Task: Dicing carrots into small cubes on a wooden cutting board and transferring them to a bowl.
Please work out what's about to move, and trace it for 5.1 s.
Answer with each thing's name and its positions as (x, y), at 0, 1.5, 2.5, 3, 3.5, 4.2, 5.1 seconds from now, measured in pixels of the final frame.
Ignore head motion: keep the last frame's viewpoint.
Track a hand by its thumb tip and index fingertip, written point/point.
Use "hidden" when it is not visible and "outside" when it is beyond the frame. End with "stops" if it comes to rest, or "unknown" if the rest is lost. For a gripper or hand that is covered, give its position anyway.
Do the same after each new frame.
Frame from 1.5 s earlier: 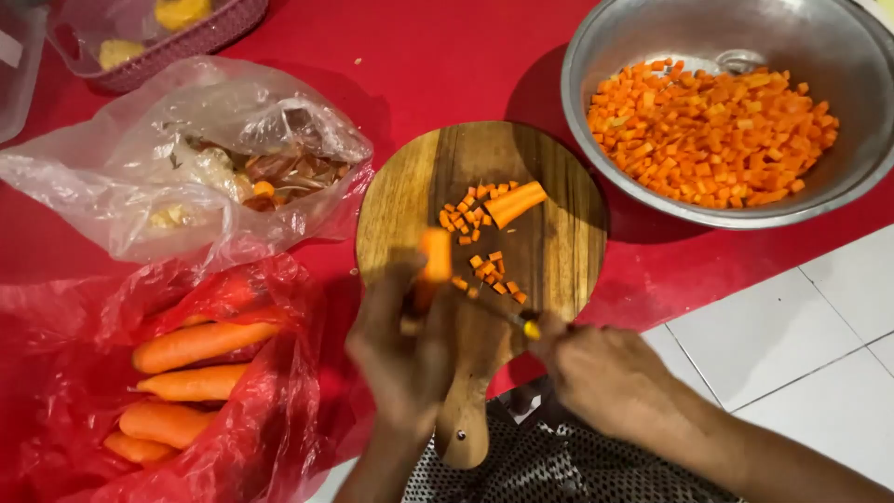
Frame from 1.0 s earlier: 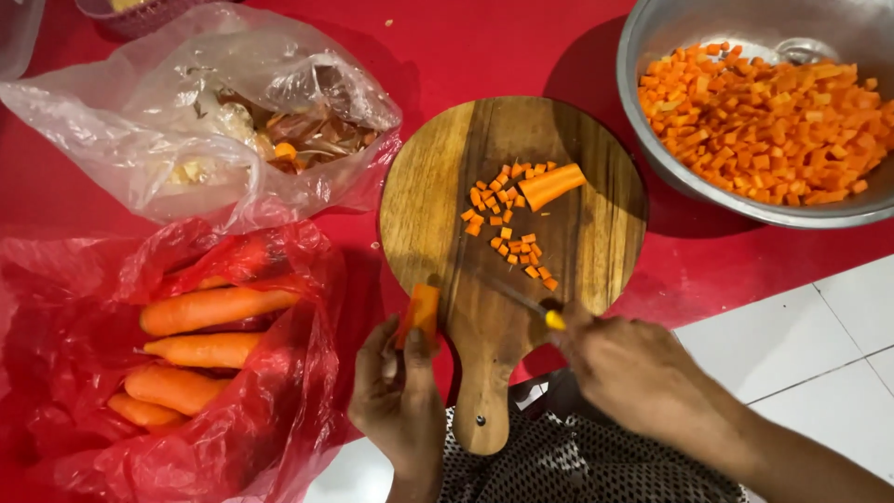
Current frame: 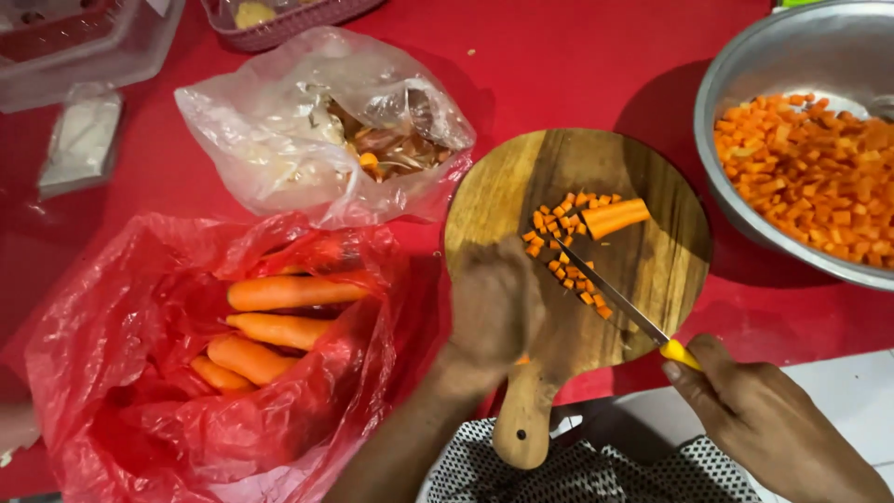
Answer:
yellow-handled knife: (636, 316) (680, 344) (625, 353) (597, 358) (578, 380) (581, 384) (568, 339)
carrot piece: (522, 355) (511, 336) (495, 336) (538, 332) (555, 327) (550, 323) (545, 325)
left hand: (508, 285)/(524, 263) (479, 156)/(448, 92) (509, 386)/(506, 325) (562, 368)/(530, 324) (557, 356)/(544, 319) (562, 352)/(536, 315) (564, 357)/(539, 323)
right hand: (673, 376)/(697, 384) (692, 386)/(704, 400) unknown

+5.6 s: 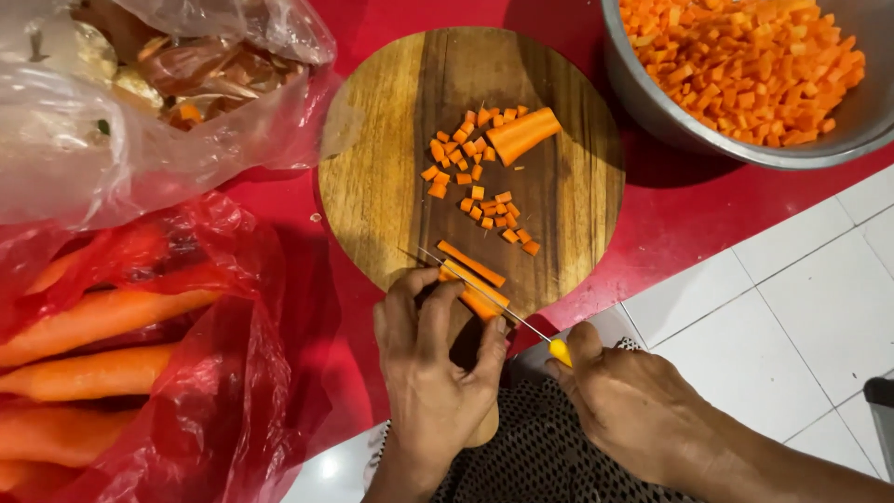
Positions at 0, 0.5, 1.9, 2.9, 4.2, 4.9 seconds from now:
yellow-handled knife: (514, 316) (493, 287) (548, 271) (524, 270) (504, 284) (514, 284)
carrot piece: (474, 282) (469, 288) (456, 259) (477, 273) stops
left hand: (497, 317)/(459, 290) (489, 332)/(458, 288) (509, 310)/(473, 271) (471, 306)/(457, 274) (469, 314)/(464, 267) (480, 293)/(470, 267)
right hand: (549, 372)/(578, 367) (523, 341)/(547, 346) (579, 331)/(606, 338) (564, 327)/(583, 328) (540, 340)/(563, 339) (552, 334)/(576, 348)

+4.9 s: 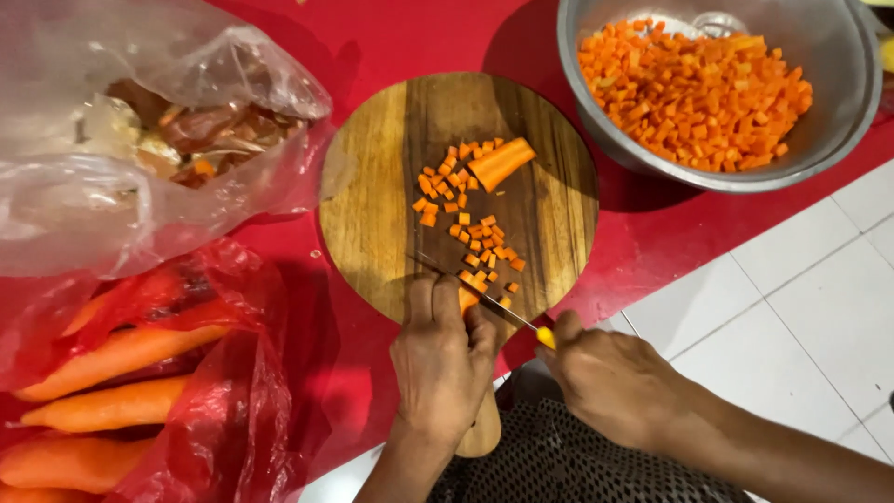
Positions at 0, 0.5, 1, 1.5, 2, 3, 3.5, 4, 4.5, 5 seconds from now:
yellow-handled knife: (503, 307) (498, 269) (503, 302) (518, 248) (504, 229) (498, 297) (496, 301) (487, 285) (494, 309) (505, 265)
carrot piece: (468, 295) (469, 285) (465, 284) (467, 277) (467, 277) (466, 280) (465, 281) (465, 284) (462, 285) (465, 259)
left hand: (469, 317)/(458, 293) (478, 307)/(457, 284) (460, 305)/(455, 277) (459, 305)/(454, 266) (460, 306)/(457, 272) (457, 303)/(454, 269) (460, 304)/(453, 278) (472, 303)/(454, 279) (459, 307)/(449, 286) (464, 275)/(455, 264)
right hand: (540, 353)/(565, 367) (533, 316)/(561, 322) (541, 355)/(568, 356) (546, 296)/(537, 244) (536, 288)/(520, 213) (531, 351)/(553, 357) (528, 357)/(562, 356) (519, 332)/(532, 326) (527, 359)/(552, 360) (530, 307)/(529, 281)

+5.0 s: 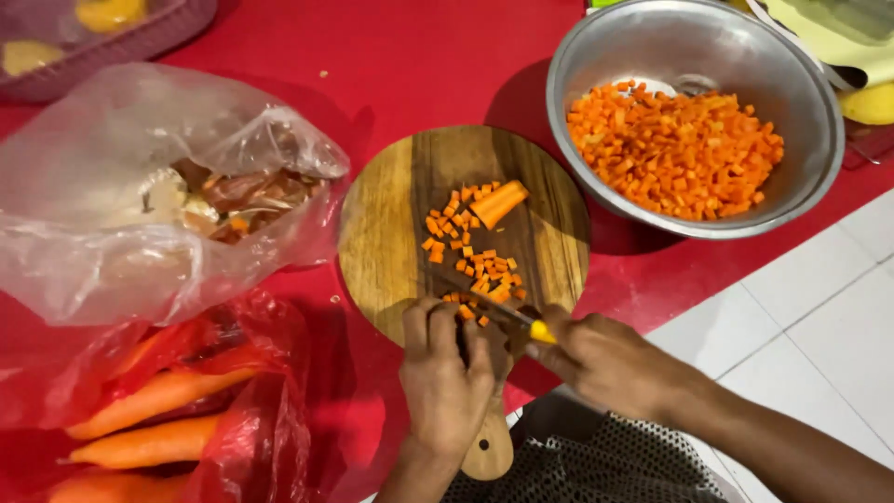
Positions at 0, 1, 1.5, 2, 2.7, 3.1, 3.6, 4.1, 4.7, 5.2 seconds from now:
yellow-handled knife: (506, 312) (563, 298) (499, 310) (506, 305) (500, 352) (501, 354) (491, 333) (501, 341) (496, 340) (481, 331)
tapered carrot piece: (499, 204) (499, 199) (460, 211) (446, 306) (465, 320) (463, 318) (462, 323) (463, 316) stops
left hand: (466, 323)/(458, 314) (496, 219)/(491, 204) (477, 212)/(458, 215) (452, 333)/(440, 297) (475, 339)/(451, 305) (472, 339)/(449, 309) (480, 347)/(447, 315) (471, 350)/(446, 314) (466, 348)/(444, 322) (466, 344)/(440, 319)
right hand: (529, 352)/(529, 326) (601, 343)/(622, 341) (572, 347)/(550, 354) (551, 360)/(563, 357) (541, 407)/(558, 390) (534, 405)/(554, 386) (557, 381)/(539, 366) (534, 393)/(558, 387) (525, 389)/(552, 389) (503, 375)/(524, 386)

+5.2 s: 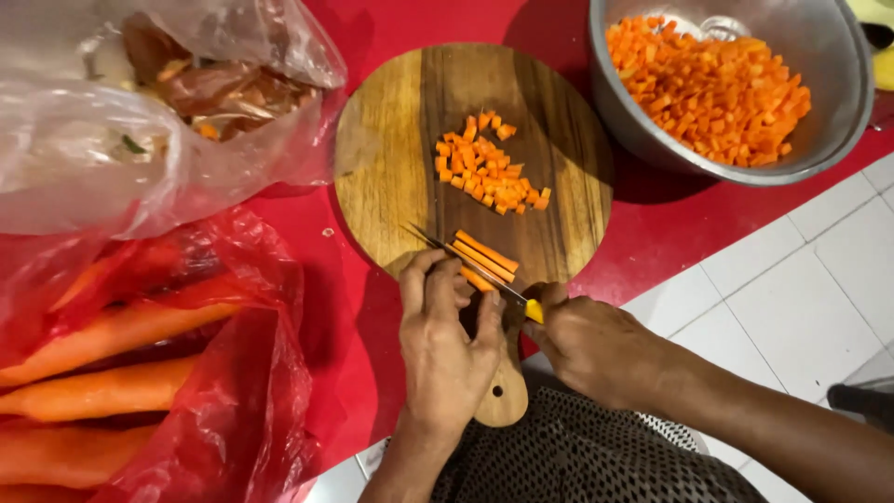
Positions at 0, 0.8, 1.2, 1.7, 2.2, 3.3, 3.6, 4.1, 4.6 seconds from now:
yellow-handled knife: (497, 282) (557, 259) (545, 260) (536, 255) (540, 255) (541, 270) (524, 262) (536, 273) (528, 258)
tapered carrot piece: (482, 263) (502, 262) (494, 256) (500, 252) (495, 257) (508, 247) (507, 248) (510, 250) (501, 260)
left hand: (490, 293)/(462, 265) (504, 287)/(478, 246) (495, 281)/(468, 256) (497, 276)/(474, 246) (468, 289)/(471, 259) (502, 268)/(500, 247) (503, 265)/(501, 246) (505, 263)/(501, 245) (508, 291)/(495, 243)
right hand: (523, 328)/(540, 341) (590, 312)/(616, 319) (585, 310)/(605, 313) (572, 304)/(585, 288) (576, 302)/(585, 286) (575, 324)/(597, 331) (557, 305)/(559, 293) (566, 327)/(591, 335) (565, 300)/(575, 304)

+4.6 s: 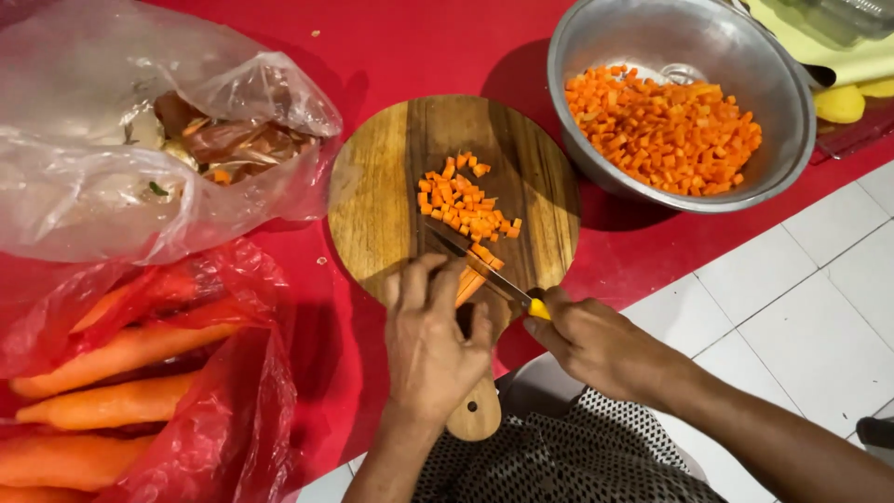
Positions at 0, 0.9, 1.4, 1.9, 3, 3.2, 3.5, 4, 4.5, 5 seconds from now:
yellow-handled knife: (500, 279) (491, 300) (494, 300) (483, 290) (518, 268) (531, 276) (541, 279) (733, 186) outside outside
round wooden cutting board: (454, 217) (454, 217) (454, 217) (454, 217) (449, 220) (439, 239) (438, 280) (454, 211) outside outside
tapered carrot piece: (471, 281) (460, 289) (457, 291) (456, 296) hidden hidden hidden hidden hidden hidden
small pile of diced carrot: (464, 204) (464, 204) (464, 204) (464, 204) (456, 222) (435, 241) (426, 283) (439, 216) outside (647, 15)
left hand: (478, 309)/(464, 265) (451, 300)/(454, 282) (457, 302)/(455, 282) (455, 310)/(452, 288) (484, 372)/(417, 300) (439, 391)/(360, 339) (434, 454)/(405, 427) (435, 440)/(389, 389) (530, 100)/(483, 69) (537, 72)/outside
right hand: (533, 318)/(547, 322) (518, 344)/(546, 353) (518, 345)/(539, 357) (505, 330)/(516, 329) (551, 323)/(565, 329) (575, 334)/(587, 327) (592, 337)/(604, 331) (788, 246)/(775, 219) (847, 34)/(841, 17) outside

